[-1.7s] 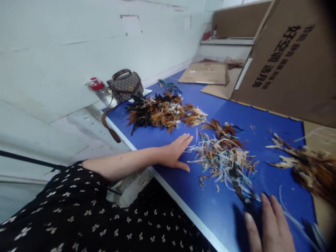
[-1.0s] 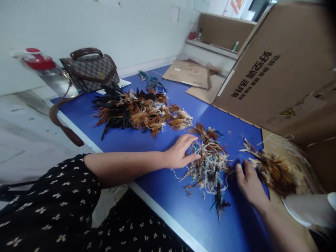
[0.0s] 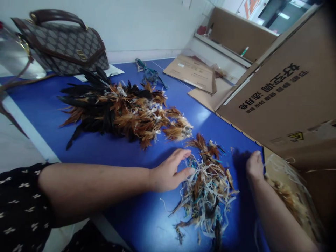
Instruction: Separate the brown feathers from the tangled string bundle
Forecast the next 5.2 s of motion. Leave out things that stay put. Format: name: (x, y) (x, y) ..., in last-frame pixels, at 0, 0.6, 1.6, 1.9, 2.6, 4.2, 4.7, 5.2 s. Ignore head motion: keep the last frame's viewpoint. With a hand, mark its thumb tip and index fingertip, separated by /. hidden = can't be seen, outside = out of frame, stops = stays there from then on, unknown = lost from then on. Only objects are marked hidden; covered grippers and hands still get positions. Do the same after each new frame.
tangled bundle of string and feathers: (207, 189) (202, 194) (204, 233) stops
small bunch of brown and cream feathers: (178, 130) (178, 130) (192, 126) (212, 130) (215, 135) stops
left hand: (192, 171)/(192, 153) (188, 148)/(185, 139) (193, 155)/(184, 158) (195, 157)/(186, 160) (198, 160)/(188, 162) (193, 158)/(188, 161) (191, 157)/(186, 162) (192, 162)/(197, 157)
right hand: (244, 150)/(249, 149) (202, 150)/(193, 142) (195, 130)/(197, 129) (212, 134)/(216, 134) (177, 124)/(180, 125) (189, 126)/(192, 125) (179, 109)/(184, 107) (220, 172)/(219, 167)

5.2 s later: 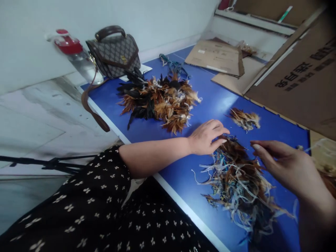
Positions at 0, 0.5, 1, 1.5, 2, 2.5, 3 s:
tuft of brown feathers with pale quills: (232, 146) (237, 141) (262, 179) (254, 175) (255, 180) (249, 174) (248, 171)
left hand: (223, 140)/(228, 136) (231, 130)/(225, 131) (269, 166)/(260, 161) (267, 175)/(255, 166) (269, 189)/(254, 178) (247, 168)/(242, 167) (244, 168)/(244, 168)
right hand: (255, 148)/(252, 146) (272, 176)/(266, 169) (277, 185)/(263, 185) (260, 182)/(255, 174) (266, 181)/(263, 176) (257, 182)/(255, 180) (264, 185)/(263, 185)

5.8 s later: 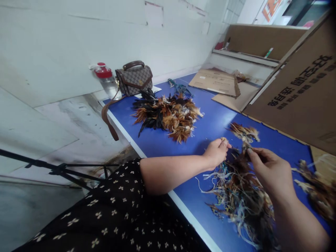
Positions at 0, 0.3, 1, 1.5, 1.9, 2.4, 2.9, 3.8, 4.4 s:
tuft of brown feathers with pale quills: (245, 147) (240, 157) (244, 167) (243, 167) (240, 167) (238, 168) (244, 185) (252, 188) (241, 176)
right hand: (248, 151)/(248, 151) (244, 164)/(241, 164) (253, 179)/(250, 177) (266, 182)/(261, 179) (260, 183)/(256, 182) (264, 181)/(262, 183) unknown

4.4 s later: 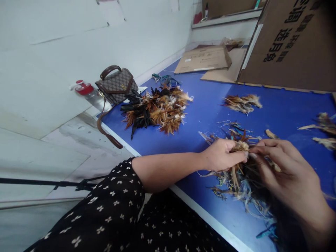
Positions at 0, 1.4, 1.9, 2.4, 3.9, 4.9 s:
tuft of brown feathers with pale quills: (240, 150) (248, 157) (250, 160) (241, 143) (240, 163) (243, 163)
left hand: (249, 157)/(244, 162) (248, 165)/(237, 164) (252, 166)/(250, 166) (249, 145)/(247, 153) (263, 171)/(240, 174) (269, 165)/(254, 169)
right hand: (254, 155)/(252, 153) (257, 152)/(257, 153) (274, 150)/(275, 150) unknown

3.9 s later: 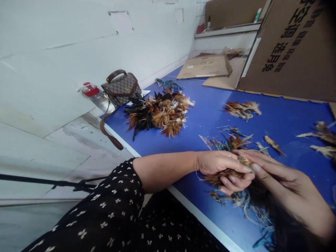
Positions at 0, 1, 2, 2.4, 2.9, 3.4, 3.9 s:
tuft of brown feathers with pale quills: (239, 167) (242, 168) (242, 157) (242, 157) (236, 169) (241, 165) (233, 167)
left hand: (260, 175)/(239, 178) (266, 170)/(252, 174) (255, 156)/(249, 162) (262, 154)/(250, 161) (262, 175)/(249, 179) (258, 166)/(248, 170) (257, 162)/(248, 169)
right hand: (250, 167)/(240, 158) (253, 160)/(250, 159) (252, 165)/(252, 148) (251, 163)/(248, 148) (252, 168)/(249, 163) (254, 158)/(249, 156) (249, 160)/(237, 154)

